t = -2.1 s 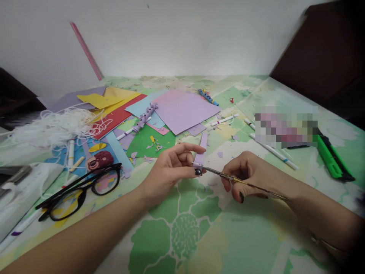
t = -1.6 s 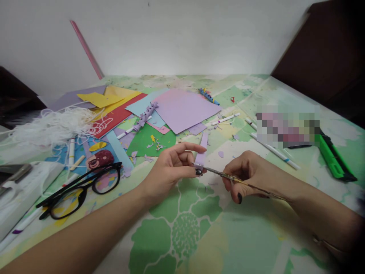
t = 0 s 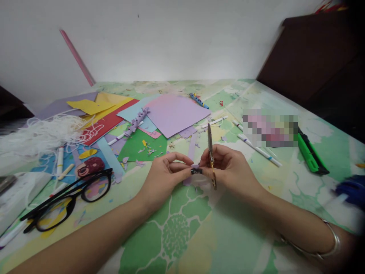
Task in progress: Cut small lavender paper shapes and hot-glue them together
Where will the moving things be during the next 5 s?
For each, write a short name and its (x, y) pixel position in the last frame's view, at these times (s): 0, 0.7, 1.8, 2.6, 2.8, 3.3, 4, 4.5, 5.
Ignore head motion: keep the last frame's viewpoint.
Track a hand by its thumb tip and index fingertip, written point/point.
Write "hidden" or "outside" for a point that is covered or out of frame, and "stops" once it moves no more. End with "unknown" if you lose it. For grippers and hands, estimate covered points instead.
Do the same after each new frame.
gold-handled scissors: (212, 158) (212, 158) (216, 169) (212, 172) stops
small lavender paper piece: (196, 167) (195, 166) (188, 158) (184, 155) (184, 155) (184, 156) (183, 158) (182, 161) (182, 166)
left hand: (200, 169)/(193, 165) (198, 167)/(196, 171) (190, 161)/(190, 161) (187, 157)/(188, 156) (186, 157)/(187, 156) (187, 157)/(188, 157) (185, 161)/(186, 162) (183, 167)/(184, 166) (184, 172)/(187, 172)
right hand: (196, 173)/(204, 162) (197, 174)/(204, 165) (198, 179)/(213, 175) (203, 170)/(212, 176) (203, 169)/(212, 176) (203, 169)/(213, 176) (204, 169)/(216, 176) (205, 172)/(217, 175) (205, 175)/(216, 175)

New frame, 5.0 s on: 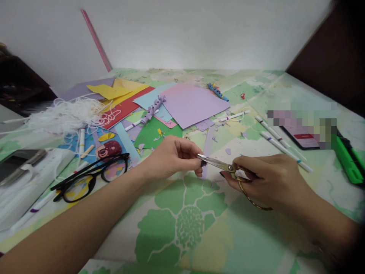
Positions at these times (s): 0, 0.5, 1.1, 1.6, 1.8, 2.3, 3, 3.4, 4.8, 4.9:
gold-handled scissors: (236, 170) (235, 173) (235, 172) (245, 160) (245, 161) (235, 169) (233, 169) (232, 169) (235, 171) (235, 171)
small lavender paper piece: (202, 158) (202, 161) (201, 162) (204, 146) (208, 152) (209, 150) (209, 154) (208, 154) (206, 157) (206, 157)
left hand: (203, 165)/(208, 165) (202, 168)/(206, 168) (202, 169)/(204, 169) (207, 145)/(210, 148) (209, 150)/(211, 144) (209, 151)/(208, 146) (215, 157)/(210, 152) (215, 155)/(209, 151) (208, 159)/(210, 145) (208, 160)/(211, 146)
right hand: (225, 171)/(237, 173) (226, 172)/(237, 174) (229, 170)/(240, 175) (232, 156)/(243, 165) (230, 158)/(241, 165) (222, 168)/(236, 172) (223, 166)/(235, 171) (222, 168)/(234, 173) (225, 169)/(237, 174) (224, 170)/(238, 175)

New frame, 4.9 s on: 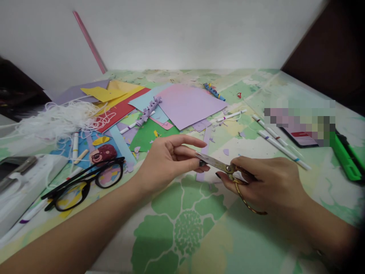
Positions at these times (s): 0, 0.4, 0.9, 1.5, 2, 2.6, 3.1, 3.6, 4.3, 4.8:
gold-handled scissors: (233, 172) (233, 173) (238, 166) (228, 177) (241, 165) (243, 169) (244, 167) (237, 169) (229, 174) (228, 174)
small lavender paper piece: (202, 159) (202, 161) (203, 162) (212, 178) (217, 167) (220, 167) (220, 169) (209, 153) (205, 149) (205, 149)
left hand: (205, 163)/(207, 147) (202, 165)/(208, 148) (204, 163)/(206, 149) (213, 190)/(217, 158) (222, 180)/(216, 163) (224, 178)/(219, 166) (225, 176)/(218, 175) (213, 157)/(211, 159) (210, 153)/(211, 155) (210, 154)/(210, 156)
right hand: (222, 172)/(236, 176) (222, 173)/(237, 177) (226, 166)/(240, 174) (214, 185)/(215, 182) (221, 164)/(233, 176) (223, 163)/(238, 180) (223, 166)/(238, 180) (224, 171)/(233, 177) (223, 173)/(231, 181) (223, 173)/(229, 178)

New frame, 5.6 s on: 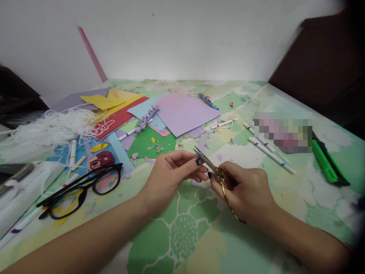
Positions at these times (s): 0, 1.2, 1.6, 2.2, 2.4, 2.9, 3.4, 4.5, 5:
left hand: (203, 160)/(202, 161) (198, 159)/(197, 159) (197, 162)/(196, 159) (195, 160)/(195, 159) (195, 159)/(194, 158) (197, 158)/(196, 156) (198, 160)/(197, 157) (200, 161)/(199, 161) (200, 162)/(199, 163)
right hand: (215, 174)/(222, 184) (218, 175)/(227, 183) (217, 175)/(229, 183) (219, 173)/(229, 180) (218, 173)/(228, 180) (216, 173)/(226, 182) (214, 175)/(227, 187) (212, 177)/(222, 185) (206, 183)/(220, 189)

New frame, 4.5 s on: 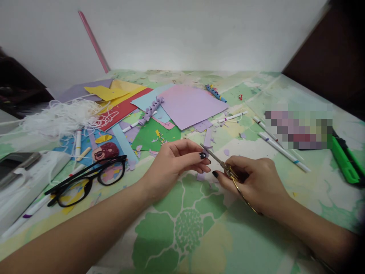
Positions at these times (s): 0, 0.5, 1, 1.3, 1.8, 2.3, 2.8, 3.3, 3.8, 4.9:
gold-handled scissors: (230, 174) (230, 173) (232, 175) (232, 175) (236, 175) (239, 175) (237, 175) (230, 174) (230, 175) (234, 176)
small lavender paper piece: (206, 151) (206, 151) (204, 149) (204, 151) (202, 149) (199, 147) (201, 150) stops
left hand: (208, 155)/(207, 155) (209, 156)/(207, 158) (207, 155)/(206, 154) (208, 156)/(204, 156) (204, 154)/(201, 154) (199, 151)/(198, 150) (202, 156)/(199, 155) (206, 157)/(203, 157) (207, 155)/(204, 155) (203, 156)/(201, 154)
right hand: (219, 172)/(230, 181) (213, 178)/(228, 185) (213, 180)/(229, 187) (213, 180)/(231, 186) (217, 181)/(234, 187) (218, 183)/(232, 189) (217, 183)/(240, 187) (211, 179)/(234, 186) (207, 179)/(228, 187) (214, 177)/(239, 184)

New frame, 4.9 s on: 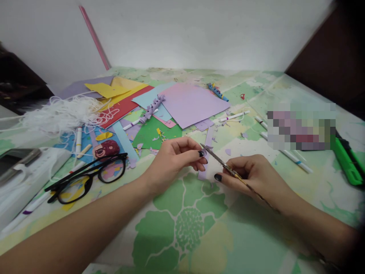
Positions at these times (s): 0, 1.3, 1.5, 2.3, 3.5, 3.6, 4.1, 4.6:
gold-handled scissors: (237, 176) (240, 150) (251, 148) stops
small lavender paper piece: (204, 150) (208, 153) (215, 160) (218, 165) (217, 166) (216, 166) (215, 165) (216, 162)
left hand: (205, 155)/(203, 153) (208, 156)/(207, 154) (216, 159)/(212, 155) (213, 166)/(218, 166) (214, 167)/(218, 171) (213, 168)/(217, 171) (212, 164)/(214, 165) (211, 158)/(210, 159)
right hand: (215, 177)/(241, 184) (244, 151)/(240, 150) (228, 161)/(222, 164) (221, 167)/(220, 171) (219, 169)/(222, 173) (219, 171)/(222, 174) (221, 171)/(223, 173) (226, 167)/(226, 168)

